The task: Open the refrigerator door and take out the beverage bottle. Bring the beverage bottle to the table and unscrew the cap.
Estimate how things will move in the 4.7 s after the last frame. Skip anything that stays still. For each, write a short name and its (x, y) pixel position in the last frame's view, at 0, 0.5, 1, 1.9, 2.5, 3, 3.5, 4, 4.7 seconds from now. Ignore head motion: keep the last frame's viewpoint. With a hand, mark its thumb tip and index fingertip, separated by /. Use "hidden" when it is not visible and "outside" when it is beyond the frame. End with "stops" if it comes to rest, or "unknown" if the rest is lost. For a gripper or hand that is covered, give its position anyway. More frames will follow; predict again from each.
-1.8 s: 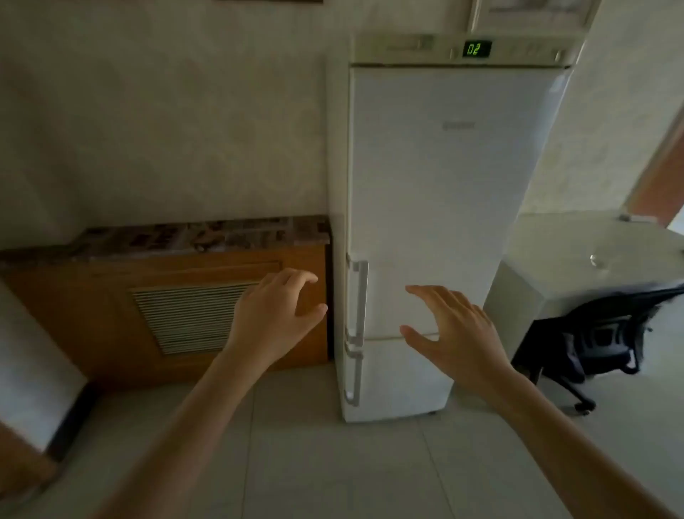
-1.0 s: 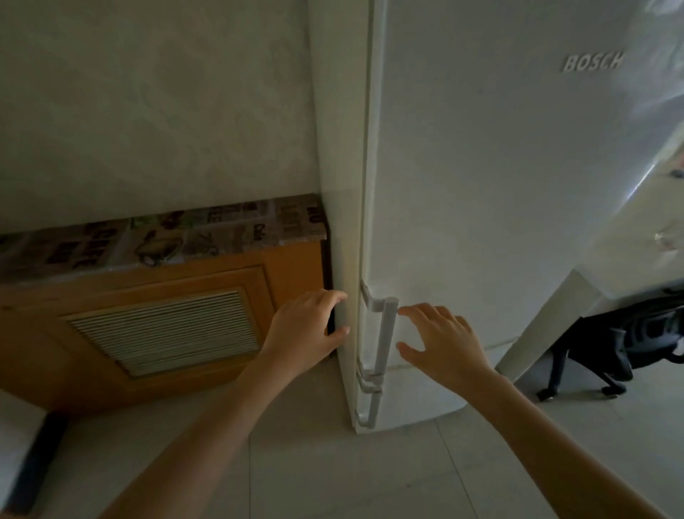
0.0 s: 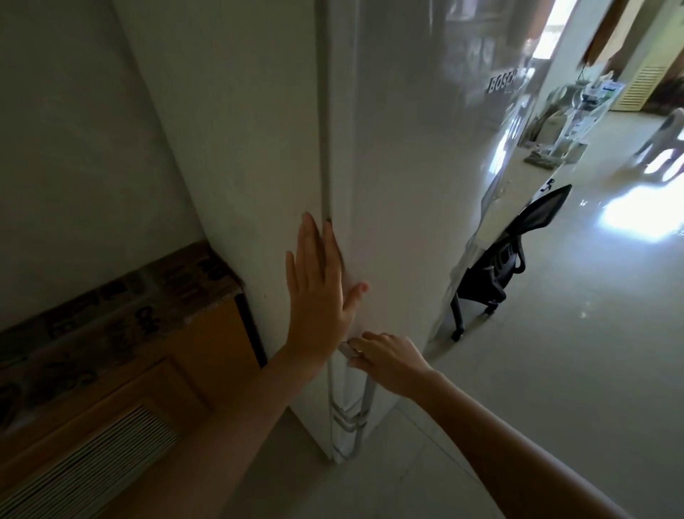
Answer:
white upper refrigerator door: (417, 182) (456, 193) (549, 227) (557, 232) (429, 327) stops
clear bottle of dark red drink: hidden (420, 246) (420, 246) (669, 304) outside hidden outside outside outside
white bottle cap: hidden (428, 194) (428, 194) outside outside hidden outside outside outside
left hand: (368, 283)/(323, 224) (479, 343)/(443, 276) (679, 439)/outside outside/(677, 239) outside outside outside outside outside
right hand: (349, 357)/(352, 347) (437, 410)/(426, 394) (596, 457)/(591, 442) outside outside outside outside outside outside

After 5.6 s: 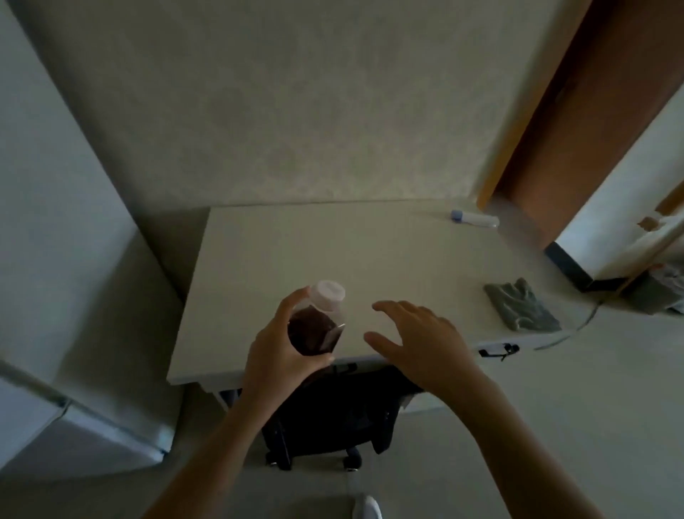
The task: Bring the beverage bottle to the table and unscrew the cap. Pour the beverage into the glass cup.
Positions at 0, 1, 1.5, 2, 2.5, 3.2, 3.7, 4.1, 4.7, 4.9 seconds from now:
clear bottle of dark red drink: (316, 324) (310, 233) (320, 226) (324, 226) (327, 233) (316, 241) (302, 270) (296, 274) (290, 276) (291, 273)
white bottle cap: (328, 293) (311, 199) (321, 192) (328, 190) (337, 199) (337, 197) (366, 292) (361, 294) stops
left hand: (342, 361)/(312, 291) (331, 249)/(303, 207) (341, 240)/(313, 203) (343, 246)/(318, 197) (347, 251)/(328, 205) (333, 259)/(311, 215) (318, 285)/(297, 250) (313, 287)/(290, 254) (306, 289)/(283, 258) (305, 288)/(285, 253)
right hand: (364, 329)/(369, 297) (301, 200)/(297, 198) (308, 185)/(324, 192) (319, 192)/(309, 186) (338, 209)/(312, 191) (333, 203)/(320, 189) (358, 300)/(359, 283) (351, 308)/(350, 272) (322, 316)/(323, 282) (322, 306)/(323, 274)

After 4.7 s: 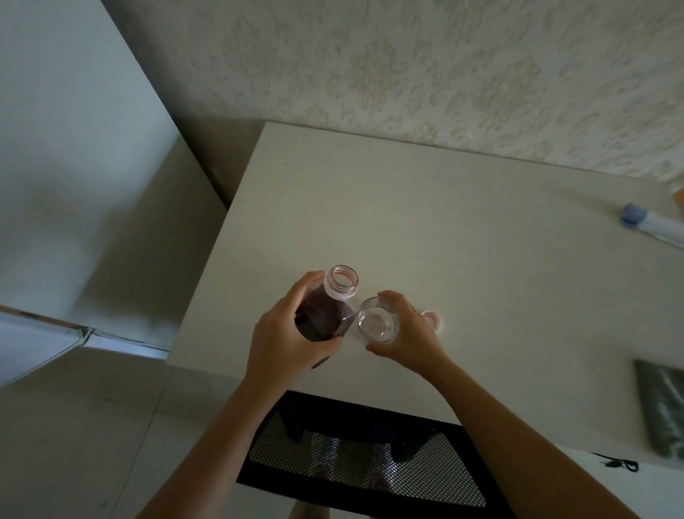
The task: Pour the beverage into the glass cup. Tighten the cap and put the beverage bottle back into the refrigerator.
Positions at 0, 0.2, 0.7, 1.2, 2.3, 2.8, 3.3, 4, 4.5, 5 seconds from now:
clear bottle of dark red drink: (325, 310) (328, 303) (345, 266) (341, 255) (342, 258) (357, 263) (335, 277) (335, 297) (344, 297) (362, 273)
white bottle cap: (431, 320) (431, 320) (431, 320) (431, 320) (431, 320) (431, 320) (431, 320) (430, 326) (429, 330) (419, 214)
small glass cup: (378, 320) (381, 315) (411, 256) (420, 243) (423, 253) (431, 251) (410, 277) (396, 308) stops
left hand: (344, 340)/(321, 274) (345, 334)/(327, 267) (348, 301)/(354, 217) (350, 276)/(383, 195) (351, 279)/(401, 195) (360, 293)/(379, 194) (360, 305)/(326, 235) (351, 326)/(329, 261) (361, 329)/(344, 260) (382, 307)/(366, 231)
right hand: (365, 351)/(381, 296) (367, 343)/(383, 288) (394, 289)/(419, 223) (399, 281)/(427, 207) (402, 285)/(425, 217) (401, 281)/(433, 215) (387, 301)/(414, 251) (380, 347)/(412, 268) (430, 332)/(424, 318) (409, 229)/(424, 204)

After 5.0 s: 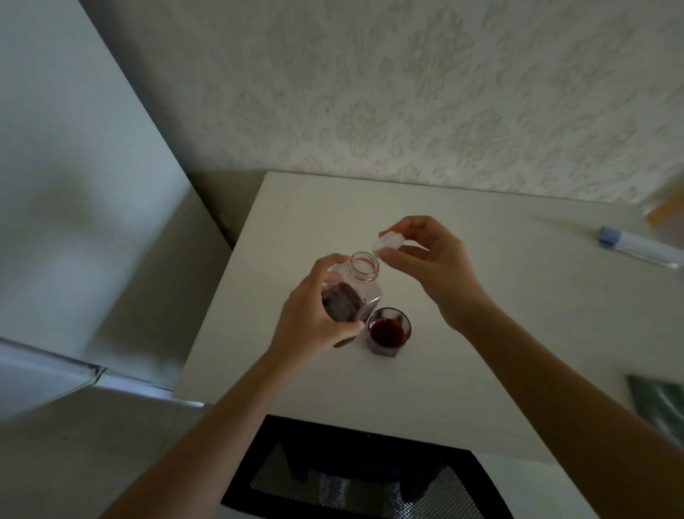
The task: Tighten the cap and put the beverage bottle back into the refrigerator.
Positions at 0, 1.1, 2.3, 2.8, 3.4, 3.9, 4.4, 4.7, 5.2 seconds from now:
clear bottle of dark red drink: (348, 296) (357, 292) (367, 294) (359, 297) (363, 296) (335, 274) (273, 288) (195, 410) outside
white bottle cap: (389, 242) (373, 248) (385, 235) (376, 235) (373, 239) (352, 220) (261, 225) (134, 382) hidden
left hand: (368, 326)/(349, 259) (378, 318)/(357, 245) (385, 320)/(368, 237) (382, 318)/(363, 236) (384, 319)/(365, 229) (362, 304)/(333, 219) (305, 316)/(253, 223) (247, 448)/(160, 341) unknown
right hand: (383, 255)/(394, 234) (371, 260)/(355, 224) (357, 243)/(372, 229) (355, 242)/(360, 224) (354, 210)/(340, 208) (324, 201)/(343, 195) (400, 301)/(408, 237) (354, 393)/(349, 307) outside

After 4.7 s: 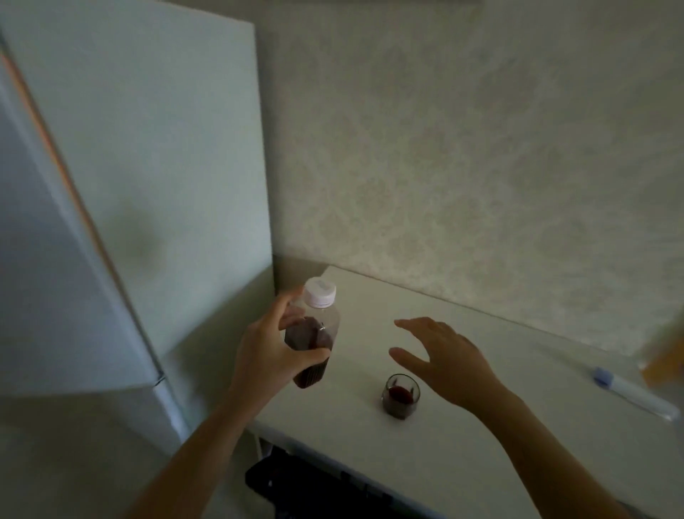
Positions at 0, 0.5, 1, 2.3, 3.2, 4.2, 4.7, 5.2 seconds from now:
white upper refrigerator door: (48, 268) (48, 268) (48, 268) (48, 268) (48, 268) (48, 268) (48, 268) (29, 356)
clear bottle of dark red drink: (312, 335) (70, 508) hidden outside outside outside outside outside
white bottle cap: (320, 292) (43, 448) hidden outside outside outside outside outside
left hand: (331, 360)/(306, 300) outside/(6, 465) unknown
right hand: (389, 348)/(392, 314) (193, 462)/(193, 413) outside outside outside outside outside outside

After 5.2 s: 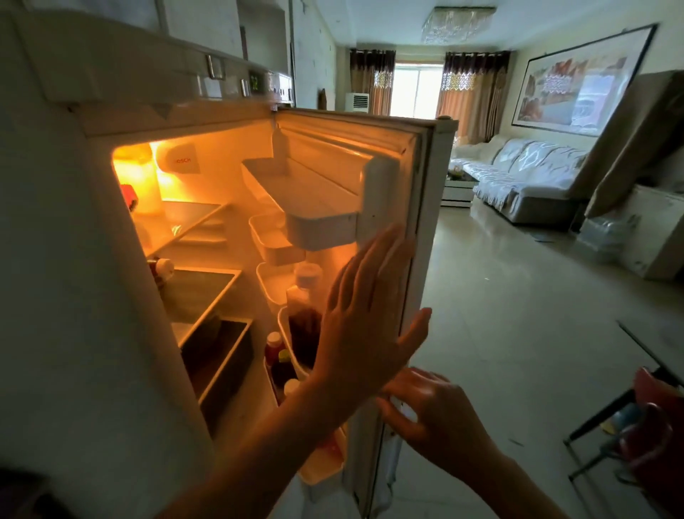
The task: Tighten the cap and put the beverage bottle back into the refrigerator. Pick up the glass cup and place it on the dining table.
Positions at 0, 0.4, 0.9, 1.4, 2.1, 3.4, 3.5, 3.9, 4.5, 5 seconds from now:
white upper refrigerator door: (353, 284) (340, 297) (269, 299) (240, 277) (296, 326) (296, 326) (296, 326) (296, 326) hidden hidden
left hand: (430, 303)/(400, 236) (407, 288)/(412, 219) (298, 296)/(263, 250) (190, 299)/(143, 256) (282, 289)/(266, 269) (389, 225)/(375, 227) (385, 224)/(371, 226) (366, 214)/(348, 220) (321, 213)/(304, 223) (310, 226)/(299, 238)
right hand: (376, 401)/(377, 399) (414, 406)/(406, 368) (319, 458)/(309, 424) (250, 445)/(253, 450) (305, 372)/(299, 377) (428, 220)/(421, 218) (420, 218)/(412, 217) (381, 203)/(373, 203) (322, 207)/(311, 205) (306, 234)/(289, 232)

